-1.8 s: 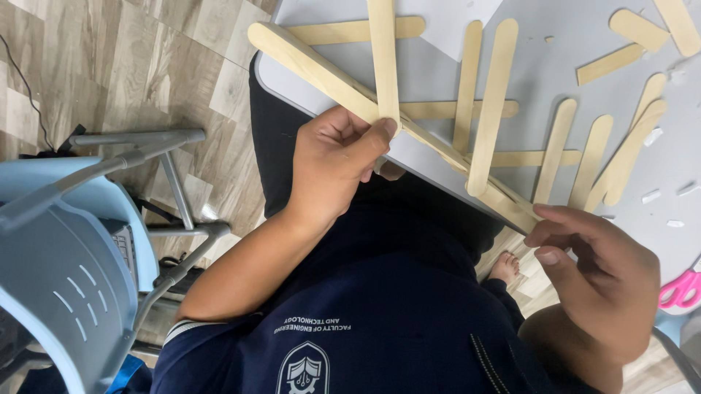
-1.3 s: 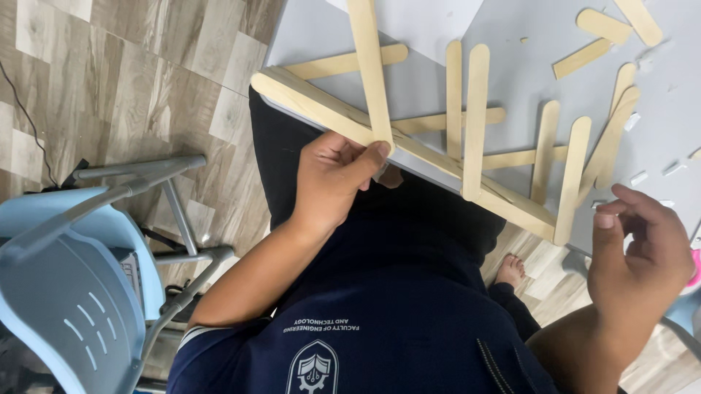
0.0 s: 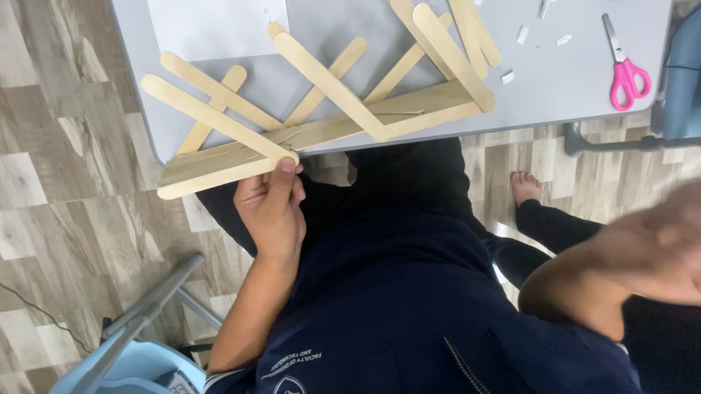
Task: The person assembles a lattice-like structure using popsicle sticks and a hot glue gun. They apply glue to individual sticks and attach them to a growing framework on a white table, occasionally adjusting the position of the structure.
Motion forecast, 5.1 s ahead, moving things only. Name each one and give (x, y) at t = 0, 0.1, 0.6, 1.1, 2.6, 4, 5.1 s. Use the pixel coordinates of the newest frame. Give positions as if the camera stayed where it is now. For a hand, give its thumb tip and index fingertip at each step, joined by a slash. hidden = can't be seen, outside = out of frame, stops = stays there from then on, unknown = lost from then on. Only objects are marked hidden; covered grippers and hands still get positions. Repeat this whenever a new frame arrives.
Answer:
popsicle stick lattice structure: (329, 131) (331, 131) (338, 117) (339, 115) (334, 107) (333, 106) (337, 115)
left hand: (287, 159)/(285, 152) (289, 158)/(287, 151) (306, 149)/(306, 141) (306, 146)/(307, 138) (302, 140)/(303, 132) (300, 137)/(302, 132) (300, 144)/(297, 138)
right hand: (658, 165)/(694, 143) (573, 123)/(598, 102) (497, 78)/(500, 73) (500, 73)/(501, 71) (493, 68)/(491, 65) (493, 66)/(489, 58) (511, 87)/(506, 73)

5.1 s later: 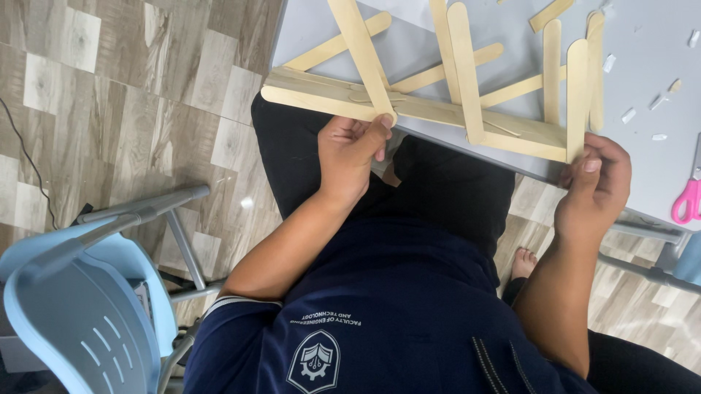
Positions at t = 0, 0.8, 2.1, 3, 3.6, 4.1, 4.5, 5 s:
popsicle stick lattice structure: (425, 112) (411, 107) (415, 128) (422, 46) (379, 9) outside outside outside
left hand: (387, 119)/(387, 113) (362, 106)/(361, 109) (317, 152)/(308, 123) (297, 120)/(270, 56) (315, 126)/(266, 67) (361, 99)/(337, 48) (338, 120)/(333, 105) (421, 255)/(425, 246)
right hand: (591, 158)/(587, 146) (590, 154)/(596, 140) (569, 170)/(572, 166) outside outside outside (463, 223)/(442, 182) (461, 303)/(403, 259)

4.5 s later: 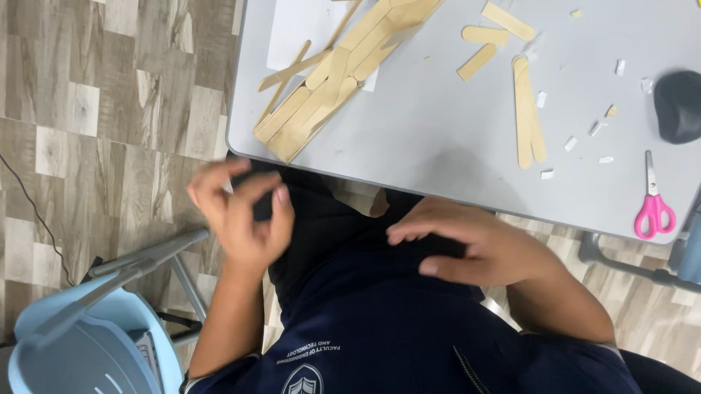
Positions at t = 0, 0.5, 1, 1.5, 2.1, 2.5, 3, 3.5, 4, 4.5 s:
popsicle stick lattice structure: (350, 60) (350, 60) (350, 60) (350, 60) (348, 55) (240, 51) (271, 62) (270, 56) (398, 102) (413, 126)
white paper sheet: (307, 31) (307, 31) (307, 31) (307, 31) (307, 31) (337, 23) (419, 19) (410, 23) (428, 52) (428, 52)
left hand: (293, 182)/(282, 172) (386, 300)/(388, 291) (413, 284)/(421, 272) (311, 169)/(260, 132) (315, 137)/(269, 102) (248, 153)/(182, 135) (269, 155)/(209, 128) (265, 156)/(208, 130) (307, 181)/(272, 134) (310, 166)/(300, 105)
right hand: (422, 267)/(395, 231) (429, 345)/(376, 302) (426, 324)/(391, 303) (517, 176)/(499, 163) (458, 160)/(449, 148) (349, 131)/(358, 80) (479, 76)/(505, 51) (367, 130)/(381, 87) (484, 143)/(483, 147) (508, 184)/(506, 189)

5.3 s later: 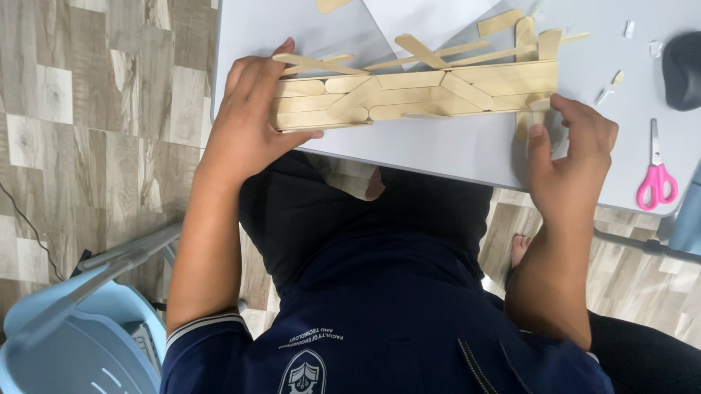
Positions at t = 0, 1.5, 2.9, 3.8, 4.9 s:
popsicle stick lattice structure: (411, 95) (266, 35) (287, 36) (293, 36) (286, 45)
white paper sheet: (422, 20) outside (487, 21) outside (431, 31)
short cut popsicle stick piece: (501, 23) hidden hidden hidden outside
left hand: (319, 140)/(290, 62) (274, 119)/(179, 81) (275, 138)/(205, 104) (286, 143)/(222, 119) (270, 167)/(199, 147)
right hand: (539, 131)/(553, 103) (540, 28)/(546, 11) (542, 134)/(554, 122) (507, 33)/outside (554, 20)/(560, 1)

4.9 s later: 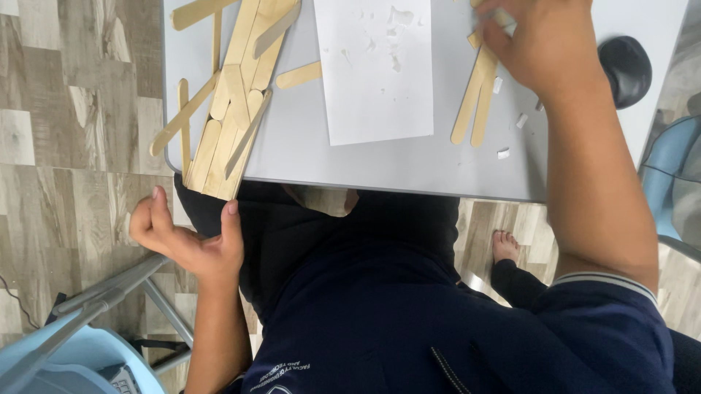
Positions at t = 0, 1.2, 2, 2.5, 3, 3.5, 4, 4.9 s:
short cut popsicle stick piece: (498, 16) (335, 223) (376, 178) (382, 190) (438, 107) (513, 65) (451, 51) (451, 51)
left hand: (234, 200)/(158, 189) (344, 232)/(339, 224) (364, 189)/(365, 192) (371, 193)/(368, 206) (347, 197)/(350, 202) (352, 195)/(346, 206) (332, 203)/(331, 212) (349, 202)/(343, 212)
right hand: (491, 38)/(493, 21) (362, 204)/(359, 196) (423, 167)/(435, 178) (384, 200)/(385, 179) (449, 124)/(449, 119) (531, 99)/(529, 72) (489, 75)/(497, 52) (466, 87)/(465, 73)

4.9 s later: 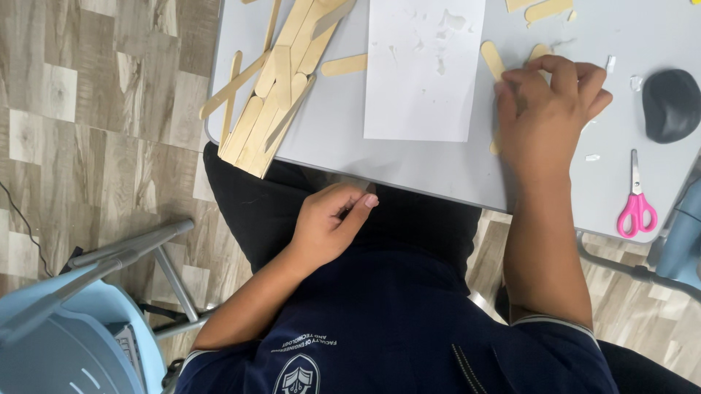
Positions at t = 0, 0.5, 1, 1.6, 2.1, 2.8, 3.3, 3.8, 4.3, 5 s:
popsicle stick lattice structure: (287, 66) (287, 66) (287, 66) (287, 66) (291, 72) (280, 45) stops
white paper sheet: (424, 60) (424, 60) (424, 60) (424, 60) (424, 60) (424, 60) (447, 43) (507, 46) (481, 64) (475, 63)
full-length popsicle stick: (537, 57) (525, 97) (532, 96) (428, 157) (340, 138) (518, 72) (518, 72) (548, 62) (524, 96) (489, 113)
full-length popsicle stick: (532, 102) (532, 102) (532, 102) (532, 102) (532, 102) (530, 87) (555, 117) stops
left hand: (374, 198)/(367, 208) (418, 179)/(408, 128) (413, 194)/(414, 160) (284, 176)/(227, 143) (281, 175)/(239, 148) (255, 168)/(197, 138) (378, 194)/(377, 160) (418, 135)/(399, 83) (390, 139)/(368, 89) (397, 155)/(390, 120)
right hand: (508, 102)/(510, 87) (493, 146)/(508, 127) (547, 145)/(554, 123) (445, 158)/(458, 151) (389, 142)/(385, 129) (522, 101)/(532, 75) (431, 129)/(444, 96) (480, 115)/(502, 95) (428, 140)/(456, 108) (568, 121)/(579, 106)

